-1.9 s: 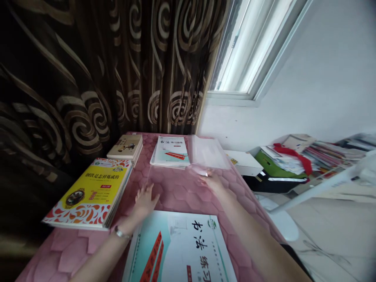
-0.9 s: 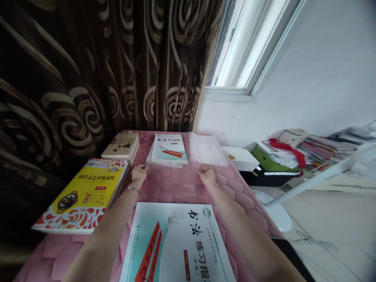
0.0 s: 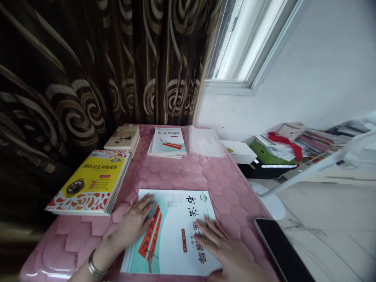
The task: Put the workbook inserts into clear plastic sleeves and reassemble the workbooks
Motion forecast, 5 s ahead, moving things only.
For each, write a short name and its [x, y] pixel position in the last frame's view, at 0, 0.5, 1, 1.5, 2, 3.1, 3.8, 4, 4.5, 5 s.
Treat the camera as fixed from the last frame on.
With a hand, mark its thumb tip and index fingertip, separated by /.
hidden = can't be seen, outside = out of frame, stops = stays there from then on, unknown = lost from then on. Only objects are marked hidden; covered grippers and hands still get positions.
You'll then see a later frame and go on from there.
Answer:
right hand: [216, 280]/[193, 240] [214, 281]/[194, 241] [214, 278]/[195, 245] outside/[196, 246] [210, 247]/[203, 253] [188, 182]/[184, 179] [200, 185]/[201, 179] [211, 194]/[213, 190] [216, 197]/[221, 194] [216, 198]/[220, 197]

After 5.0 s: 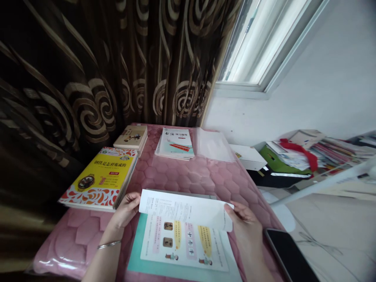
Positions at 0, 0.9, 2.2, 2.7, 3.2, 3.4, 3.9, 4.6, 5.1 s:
white and teal calligraphy workbook: [183, 231] [182, 232] [182, 227] [182, 220] [182, 215] [182, 214] [181, 214] [182, 214] [183, 217]
left hand: [141, 197]/[140, 203] [146, 199]/[144, 203] [151, 183]/[150, 185] [154, 165]/[153, 164] unknown
right hand: [226, 204]/[229, 203] [232, 210]/[228, 213] [155, 208]/[155, 187] [155, 200]/[159, 183] [157, 199]/[160, 180] [157, 198]/[161, 179] [157, 199]/[159, 180] [150, 210]/[151, 182] [149, 214]/[153, 185]

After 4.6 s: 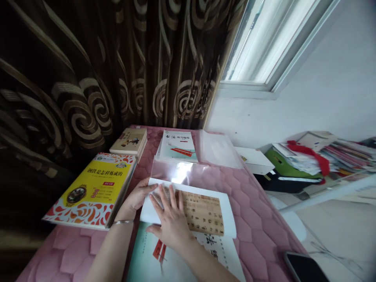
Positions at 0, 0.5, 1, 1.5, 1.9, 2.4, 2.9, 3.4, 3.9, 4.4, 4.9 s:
left hand: [159, 187]/[162, 175] [154, 177]/[160, 175] [156, 186]/[159, 170] [156, 185]/[159, 171] [159, 191]/[162, 175] [161, 187]/[162, 179] [154, 188]/[152, 192] [153, 183]/[145, 176] [153, 182]/[155, 175] stops
right hand: [148, 228]/[150, 194] [148, 231]/[152, 197] [149, 226]/[153, 194] [164, 203]/[163, 189] [174, 201]/[163, 186] [170, 197]/[166, 186] [202, 204]/[202, 196] [210, 202]/[210, 196] [218, 205]/[220, 198] [218, 199]/[212, 197] [215, 196]/[207, 195]

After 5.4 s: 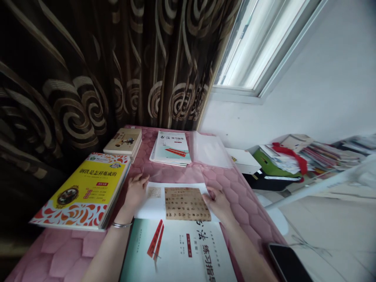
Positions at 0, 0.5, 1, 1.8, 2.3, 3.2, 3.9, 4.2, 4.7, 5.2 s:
white and teal calligraphy workbook: [177, 231] [177, 230] [178, 227] [179, 223] [178, 223] [180, 221] [179, 219] stops
clear plastic sleeve: [176, 175] [176, 173] [181, 165] [183, 162] [184, 162] [188, 168] [183, 174] [182, 177] [183, 179] [183, 180]
left hand: [145, 181]/[149, 177] [145, 181]/[148, 176] [146, 178]/[143, 176] [150, 180]/[148, 183] [151, 179]/[148, 179] [148, 177]/[142, 185] [151, 181]/[150, 179] stops

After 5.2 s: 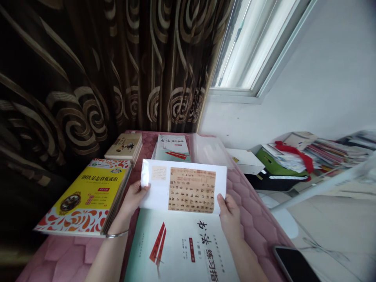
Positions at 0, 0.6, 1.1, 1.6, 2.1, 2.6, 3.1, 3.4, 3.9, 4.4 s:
clear plastic sleeve: [184, 183] [184, 184] [183, 183] [180, 184] [178, 184] stops
left hand: [151, 186]/[150, 185] [151, 186]/[150, 186] [148, 184]/[148, 183] [149, 182]/[148, 184] [146, 181]/[143, 181] [147, 189]/[146, 181] [180, 202]/[180, 189] [177, 202]/[179, 189] [160, 195]/[167, 183] unknown
right hand: [218, 195]/[217, 200] [217, 194]/[216, 200] [216, 193]/[215, 201] [217, 188]/[213, 192] [210, 181]/[208, 188] [205, 182]/[206, 185] [203, 184]/[207, 180] [186, 200]/[185, 190] [202, 203]/[202, 193] [186, 186]/[184, 180]

